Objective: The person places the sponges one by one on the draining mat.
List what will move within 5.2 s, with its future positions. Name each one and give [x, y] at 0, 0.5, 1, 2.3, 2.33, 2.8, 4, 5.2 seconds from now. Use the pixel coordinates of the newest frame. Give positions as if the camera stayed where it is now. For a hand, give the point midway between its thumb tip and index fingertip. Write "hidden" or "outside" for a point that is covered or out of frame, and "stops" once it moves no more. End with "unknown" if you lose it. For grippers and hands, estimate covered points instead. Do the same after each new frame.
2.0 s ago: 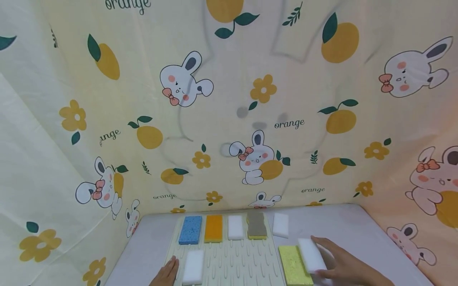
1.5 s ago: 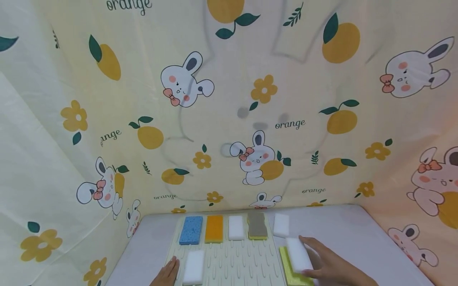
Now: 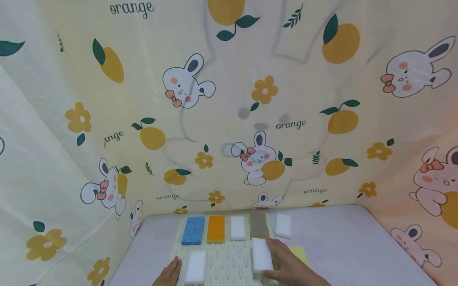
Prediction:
white sponge: [262, 255] [250, 258] [240, 260] [223, 264] [223, 264] [219, 265] stops
right hand: [266, 254] [254, 256] [245, 259] [227, 264] [227, 264] [224, 265] [250, 253] [287, 255]

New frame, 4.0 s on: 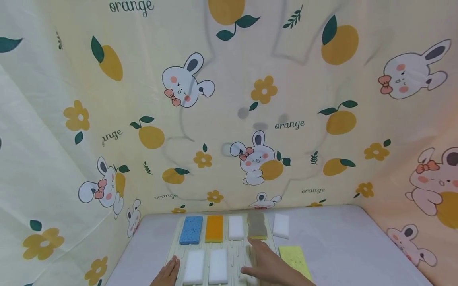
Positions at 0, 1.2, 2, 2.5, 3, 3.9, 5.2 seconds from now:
yellow sponge: [296, 263] [296, 263] [295, 265] [294, 265] [294, 265] [292, 258] [260, 261]
right hand: [248, 253] [285, 255] [300, 262] [301, 263] [300, 264] [298, 258] [267, 260]

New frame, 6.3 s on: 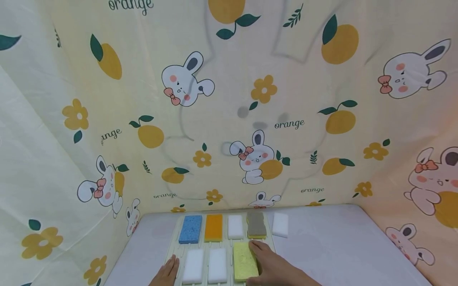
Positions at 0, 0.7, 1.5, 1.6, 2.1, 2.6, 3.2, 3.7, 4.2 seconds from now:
right hand: [251, 261] [249, 262] [249, 262] [250, 261] [256, 252] [266, 243] [276, 233] [282, 228] [283, 224]

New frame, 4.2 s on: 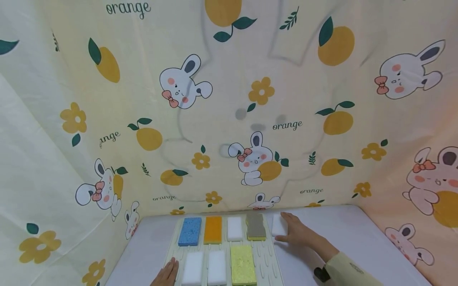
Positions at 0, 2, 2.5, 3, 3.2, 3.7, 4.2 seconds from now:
white sponge: [279, 225] [281, 227] [280, 232] [277, 239] [274, 243] [270, 258] [268, 263]
right hand: [282, 225] [287, 227] [286, 232] [282, 240] [280, 244] [275, 256] [273, 262]

